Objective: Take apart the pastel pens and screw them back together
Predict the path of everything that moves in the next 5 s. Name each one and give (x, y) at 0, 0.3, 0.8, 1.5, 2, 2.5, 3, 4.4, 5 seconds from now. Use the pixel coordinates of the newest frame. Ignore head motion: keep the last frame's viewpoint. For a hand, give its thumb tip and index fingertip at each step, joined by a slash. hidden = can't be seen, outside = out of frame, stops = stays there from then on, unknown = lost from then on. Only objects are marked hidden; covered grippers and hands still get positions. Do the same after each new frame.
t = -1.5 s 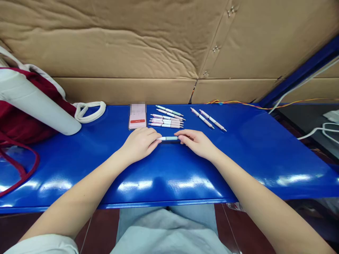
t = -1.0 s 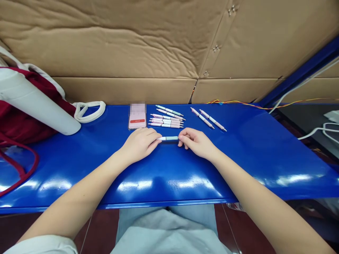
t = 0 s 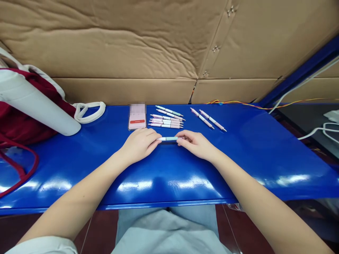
mint green and white pen: (165, 139) (165, 139) (166, 140) (199, 115) (197, 122) stops
pink and white pen: (166, 126) (166, 126) (166, 126) (166, 126) (167, 131) (166, 135) (165, 137) (160, 144) (162, 142)
left hand: (161, 141)/(161, 139) (161, 141)/(162, 139) (161, 141)/(162, 139) (162, 136)/(160, 120) (154, 133)/(161, 131) (156, 135)/(159, 133) (160, 138)/(159, 135) (167, 146)/(164, 146) (163, 144)/(167, 141)
right hand: (178, 140)/(178, 142) (178, 139)/(179, 144) (179, 140)/(178, 141) (207, 122)/(207, 123) (185, 133)/(184, 127) (183, 136)/(183, 135) (179, 138)/(177, 139) (174, 144)/(173, 148) (175, 144)/(174, 142)

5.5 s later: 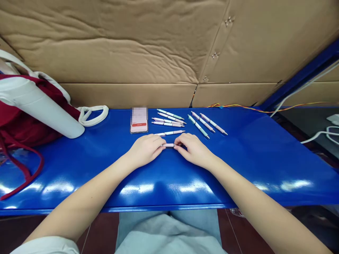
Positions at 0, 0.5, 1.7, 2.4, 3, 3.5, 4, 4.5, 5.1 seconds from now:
pink and white pen: (163, 145) (163, 146) (153, 143) (153, 144) (156, 144) (158, 144) (160, 145) (158, 139) (159, 143)
small metal pen tip: hidden hidden hidden hidden hidden (172, 151) (172, 151) (172, 152) (175, 143)
left hand: (164, 146)/(165, 145) (165, 147)/(165, 145) (171, 148)/(170, 146) (171, 153)/(169, 149) (158, 144)/(158, 143) (159, 143)/(158, 143) (162, 145)/(161, 145) (158, 141)/(158, 139) (161, 143)/(162, 142)

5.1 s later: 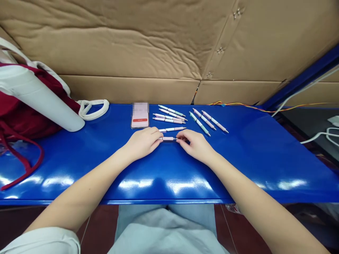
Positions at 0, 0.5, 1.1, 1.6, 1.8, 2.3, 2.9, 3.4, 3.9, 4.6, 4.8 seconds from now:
pink and white pen: (159, 139) (161, 141) (161, 140) (162, 141) (163, 140) (162, 140) (162, 139) (162, 139) (163, 141) (194, 121) (196, 125)
left hand: (161, 139)/(162, 138) (163, 141)/(164, 140) (164, 141)/(164, 140) (163, 141)/(164, 140) (164, 141)/(164, 141) (164, 141)/(164, 140) (164, 141)/(164, 140) (164, 142)/(165, 141) (167, 142)/(167, 142) (162, 133)/(161, 130) (162, 134)/(160, 133)
right hand: (179, 141)/(177, 140) (178, 141)/(176, 142) (178, 140)/(177, 143) (176, 143)/(177, 142) (177, 141)/(176, 143) (176, 142)/(177, 141) (177, 141)/(176, 144) (176, 143)/(175, 140) (176, 142)/(175, 144) (206, 128)/(208, 134) (206, 133)/(210, 138)

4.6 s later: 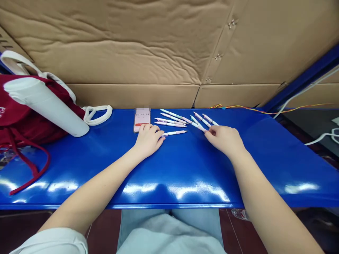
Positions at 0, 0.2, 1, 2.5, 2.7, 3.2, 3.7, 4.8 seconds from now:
pink and white pen: (171, 133) (170, 135) (170, 143) (166, 145) (165, 144) (165, 145) (163, 143) (159, 145)
left hand: (164, 137)/(163, 134) (164, 138)/(162, 137) (168, 147)/(168, 141) (169, 146)/(168, 144) (169, 146)/(167, 144) (169, 146)/(167, 144) (166, 144)/(164, 143) (175, 155)/(173, 150)
right hand: (207, 132)/(209, 137) (207, 136)/(212, 141) (182, 142)/(181, 146) (179, 146)/(180, 146) (180, 144)/(179, 148) (180, 146)/(181, 147) (189, 142)/(187, 142) (192, 145)/(188, 142)

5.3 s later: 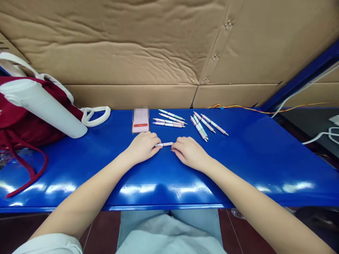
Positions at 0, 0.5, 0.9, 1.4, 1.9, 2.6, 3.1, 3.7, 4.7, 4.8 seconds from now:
right hand: (174, 150)/(173, 151) (182, 141)/(180, 143) (183, 141)/(180, 143) (183, 141)/(180, 143) (180, 143)/(175, 145) (193, 144)/(191, 146) (189, 142)/(186, 143) (181, 146)/(177, 146) (179, 144)/(178, 144) (179, 143)/(178, 143)

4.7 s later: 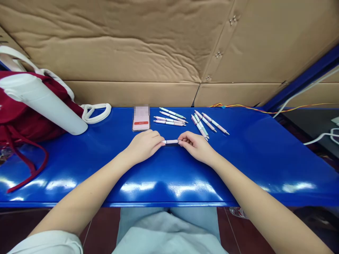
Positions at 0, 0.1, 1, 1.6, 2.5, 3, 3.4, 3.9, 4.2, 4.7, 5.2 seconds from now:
pink and white pen: (164, 142) (164, 142) (164, 142) (164, 141) (165, 142) (166, 142) (165, 143) (180, 123) (196, 124) (188, 119) (188, 119)
left hand: (165, 144)/(163, 142) (165, 143)/(164, 142) (165, 144)/(163, 142) (165, 142)/(164, 141) (165, 143)/(164, 142) (166, 144)/(164, 142) (165, 144)/(164, 143) (166, 141)/(166, 126) (162, 137)/(163, 124) (163, 141)/(164, 132) (164, 141)/(165, 132)
right hand: (180, 143)/(179, 143) (180, 142)/(179, 142) (180, 142)/(180, 143) (181, 140)/(180, 146) (179, 143)/(178, 144) (180, 143)/(179, 145) (179, 143)/(178, 146) (187, 136)/(184, 137) (204, 133)/(207, 136) (185, 134)/(182, 129) (185, 133)/(183, 132)

